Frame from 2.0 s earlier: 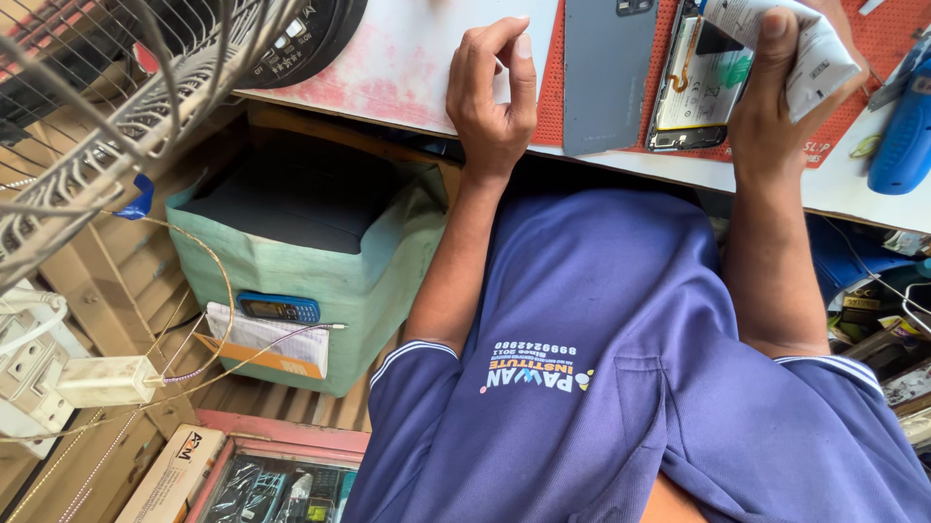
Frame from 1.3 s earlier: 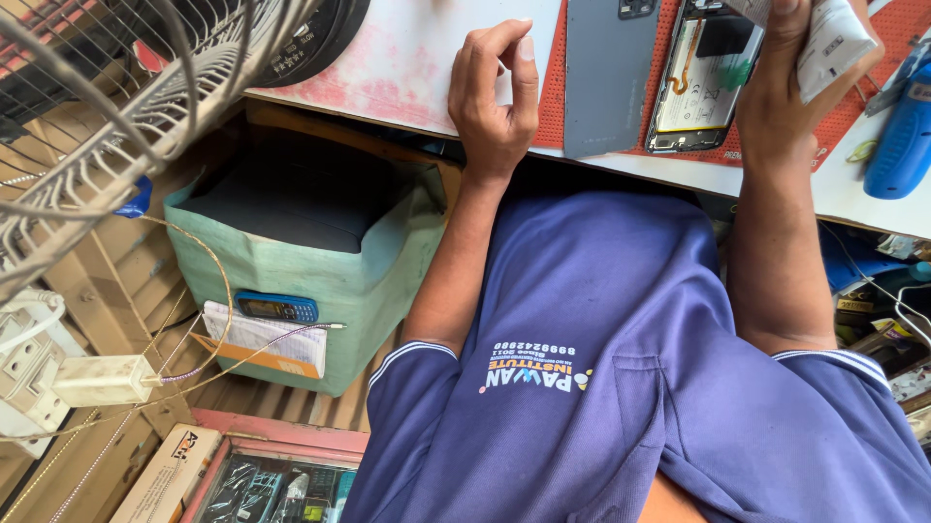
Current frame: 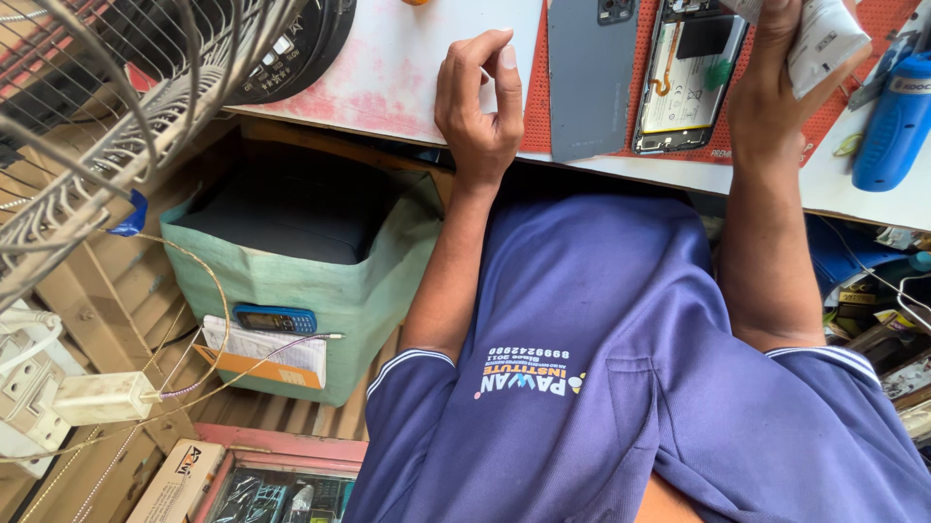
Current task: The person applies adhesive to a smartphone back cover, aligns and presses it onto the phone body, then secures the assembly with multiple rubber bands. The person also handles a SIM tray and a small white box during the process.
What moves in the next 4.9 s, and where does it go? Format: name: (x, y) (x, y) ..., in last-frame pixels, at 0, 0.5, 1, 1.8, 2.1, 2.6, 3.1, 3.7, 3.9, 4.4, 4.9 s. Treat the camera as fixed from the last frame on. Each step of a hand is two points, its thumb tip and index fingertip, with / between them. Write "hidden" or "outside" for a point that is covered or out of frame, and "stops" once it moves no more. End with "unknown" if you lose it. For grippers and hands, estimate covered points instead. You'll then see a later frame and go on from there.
white and blue glue tube: (818, 35) (835, 33) (879, 32) (633, 92) (572, 53) (559, 38) (559, 41) (560, 39) (557, 41) (575, 58) (557, 95)
small white glue cap: hidden hidden hidden outside outside (712, 81) (704, 79) (705, 82) (710, 82) (675, 91) (635, 130)
left hand: (505, 50)/(507, 36) (506, 51)/(509, 37) (503, 49)/(506, 35) (641, 123)/(638, 104) (575, 53)/(573, 38) (557, 36)/(556, 18) (555, 39)/(555, 24) (557, 39)/(562, 26) (556, 40)/(558, 28) (578, 62)/(579, 43) (562, 95)/(561, 78)
right hand: (783, 5)/outside (798, 11)/outside (863, 24)/outside (649, 139)/(670, 108) (784, 3)/outside (691, 95)/(712, 85) (684, 89)/(706, 84) (692, 88)/(711, 81) (697, 88)/(711, 77) (682, 78)/(689, 57) (633, 142)/(630, 136)

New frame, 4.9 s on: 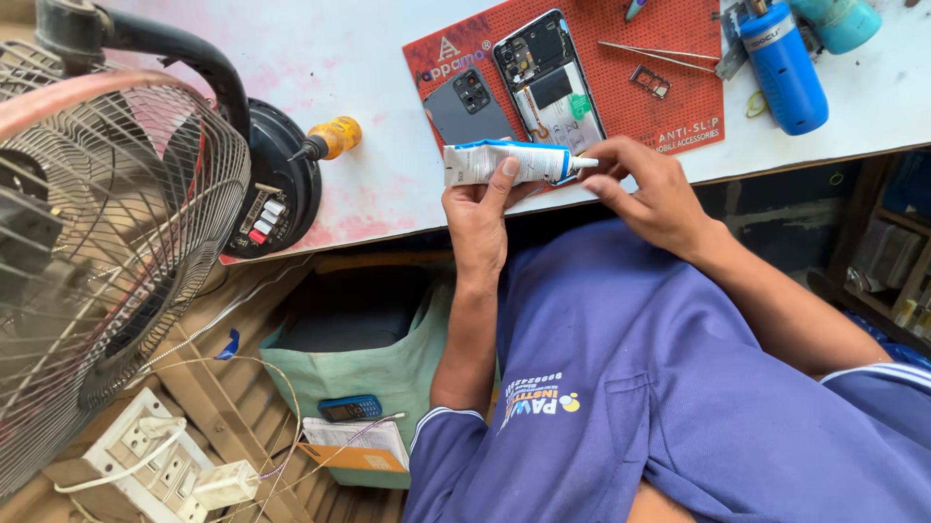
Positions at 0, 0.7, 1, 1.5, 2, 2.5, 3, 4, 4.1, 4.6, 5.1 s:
white and blue glue tube: (509, 163) (573, 155) hidden hidden hidden hidden hidden hidden hidden hidden hidden
phone back cover, shiny blue with grey inside: (470, 122) (470, 122) (470, 122) (480, 141) (568, 207) (598, 106) (548, 88) stops
left hand: (510, 161)/(508, 149) (580, 152)/(579, 137) (503, 138)/(493, 117) (482, 157)/(413, 102) (492, 177)/(461, 148) (535, 110)/(525, 75) (529, 87)/(511, 57) stops
right hand: (594, 172)/(593, 168) (653, 172)/(643, 178) (904, 127)/(885, 142) (852, 155)/(842, 162) (633, 202)/(577, 165) (572, 170)/(618, 78) (550, 155)/(587, 74) (556, 157)/(587, 79) stops

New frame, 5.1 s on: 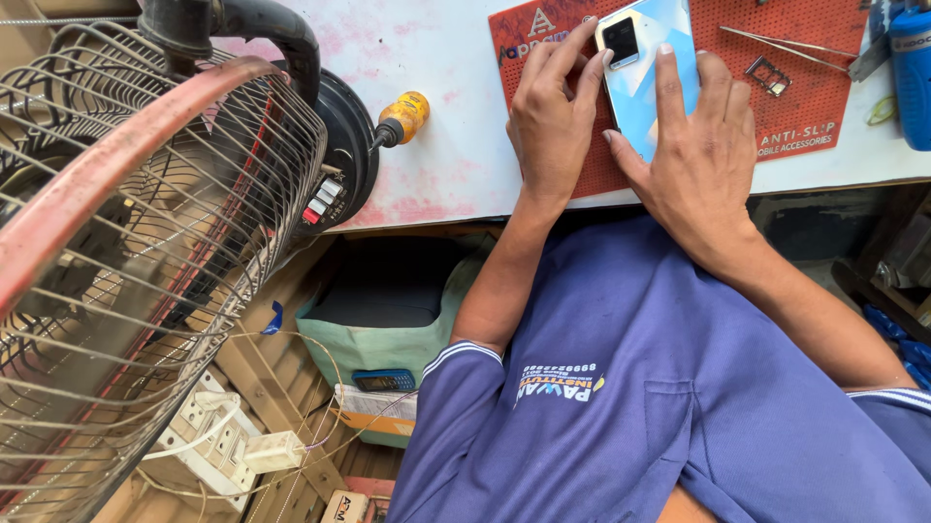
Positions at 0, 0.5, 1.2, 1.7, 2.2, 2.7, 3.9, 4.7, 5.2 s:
phone back cover, shiny blue with grey inside: (649, 80) (648, 80) (645, 87) (645, 88) (640, 82) (632, 111) (642, 100) hidden hidden
smartphone body with black screen: hidden hidden hidden hidden (649, 91) (653, 126) (720, 130) (612, 156) (636, 162)
left hand: (604, 56)/(592, 18) (601, 44)/(592, 20) (595, 47)/(594, 20) (596, 47)/(606, 14) (626, 63)/(591, 7) (604, 81)/(575, 30) (648, 170)/(623, 43) (578, 94)/(571, 62) (613, 104)/(629, 90)
right hand: (620, 141)/(674, 58) (619, 142)/(673, 59) (609, 140)/(665, 60) (640, 120)/(697, 47) (629, 113)/(686, 42) (689, 116)/(674, 97) (669, 191)/(651, 107) (712, 81)/(725, 54) (715, 81)/(724, 72)

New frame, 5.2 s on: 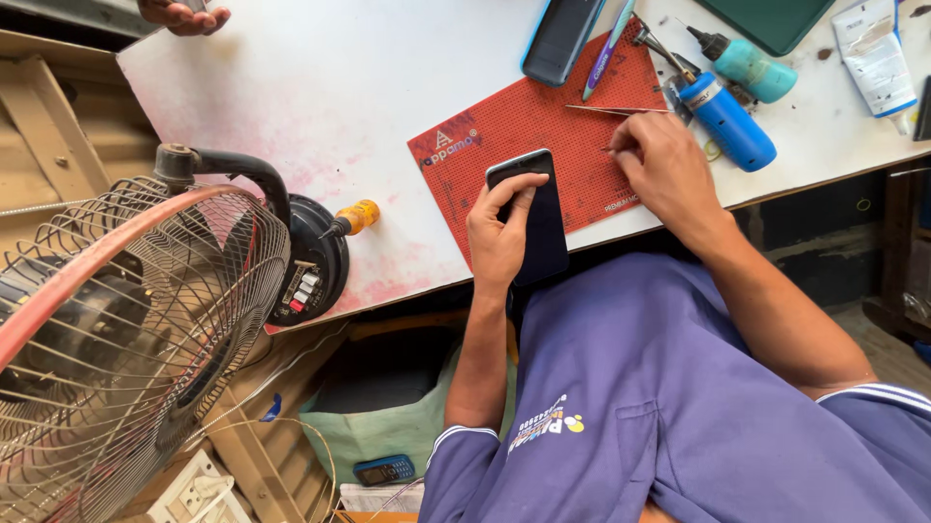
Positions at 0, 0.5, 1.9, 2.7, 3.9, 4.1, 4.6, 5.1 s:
smartphone body with black screen: (529, 218) (527, 223) (546, 212) (559, 204) (598, 215) (596, 216) (597, 214) (550, 234)
black SIM tray: (614, 148) (548, 192) (584, 197) (593, 201) (613, 171) (608, 173) (599, 185) hidden
tiny SIM card: hidden (624, 158) (596, 197) hidden (607, 178) (604, 178) hidden hidden
left hand: (532, 186)/(541, 174) (533, 191)/(532, 192) (563, 187)/(559, 185) (591, 193)/(581, 186) (602, 229)/(626, 216) (603, 229)/(627, 216) (603, 229)/(622, 218) (557, 219)/(564, 206)
right hand: (614, 157)/(617, 150) (642, 145)/(644, 135) (601, 197)/(602, 182) (595, 217)/(590, 190) (614, 183)/(632, 151) (610, 186)/(625, 150) (607, 192)/(609, 167) (586, 226)/(575, 183)

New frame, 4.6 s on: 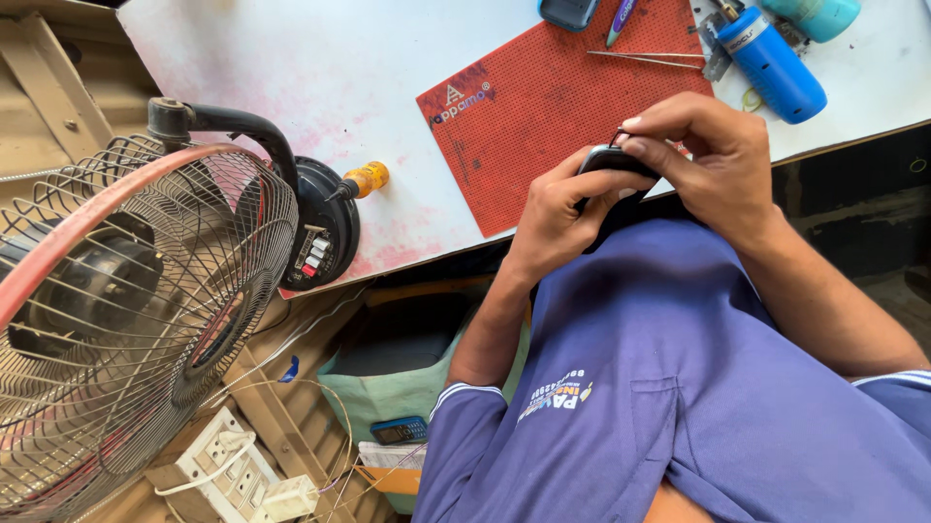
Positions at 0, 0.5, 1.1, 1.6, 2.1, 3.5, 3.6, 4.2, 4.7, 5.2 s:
smartphone body with black screen: (618, 174) (568, 197) (570, 167) (558, 214) (662, 259) (751, 312) (736, 313) (578, 306) (567, 209) (539, 160)
white and gold smartphone with lit screen: hidden hidden hidden hidden hidden hidden hidden (746, 195) outside outside
left hand: (625, 191)/(646, 178) (576, 181)/(583, 166) (581, 192)/(566, 161) (573, 219)/(557, 198) (685, 268)/(651, 255) (763, 314)/(745, 316) (748, 315)/(729, 317) (591, 309)/(567, 304) (585, 211)/(557, 195) (557, 171)/(535, 154)
right hand: (630, 150)/(634, 122) (607, 188)/(596, 141) (700, 197)/(699, 163) outside outside (489, 89)/(489, 77) (506, 108)/(503, 98) (864, 241)/(704, 153) outside outside

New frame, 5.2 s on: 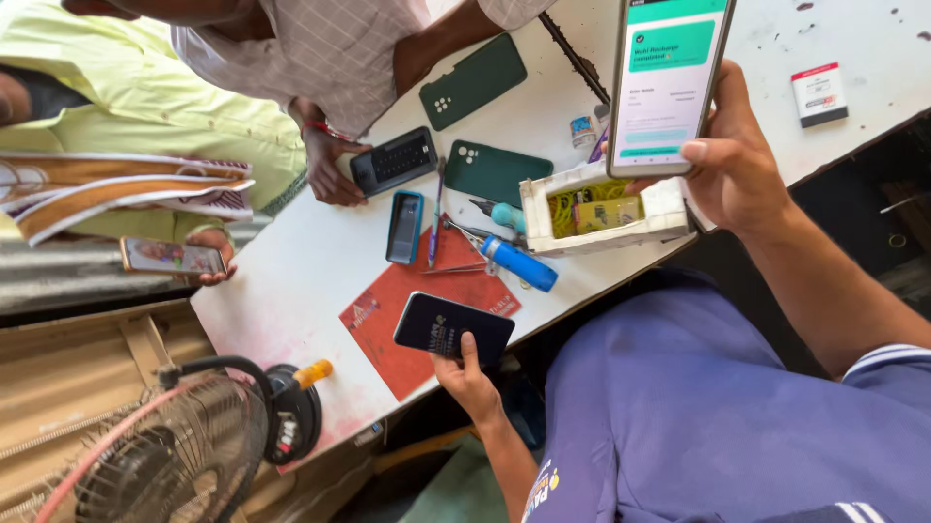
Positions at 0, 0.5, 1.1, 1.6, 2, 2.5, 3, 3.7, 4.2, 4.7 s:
smartphone body with black screen: (454, 330) (449, 311) (603, 266) (522, 324) (455, 372) (441, 365) (428, 395) (424, 391) (426, 391) (465, 366)
small white box with yellow rubber bands: (604, 211) (604, 211) (600, 203) (528, 263) (440, 330) (433, 327) (428, 327) (428, 327) (428, 327) (468, 282)
white and gold smartphone with lit screen: (666, 76) (780, 98) (778, 96) (760, 99) (690, 142) (589, 193) (596, 185) hidden hidden hidden
left hand: (468, 335)/(452, 326) (458, 324)/(443, 299) (586, 293)/(582, 273) (507, 338)/(501, 324) (451, 389)/(439, 369) (445, 379)/(433, 363) (444, 405)/(422, 390) (438, 399)/(413, 381) (438, 397)/(415, 391) (477, 372)/(457, 361)
right hand: (689, 145)/(683, 71) (861, 86)/(791, 80) (798, 120)/(797, 88) (844, 63)/(736, 62) (765, 113)/(685, 106) (613, 173)/(592, 164) (607, 181)/(609, 152) outside unknown

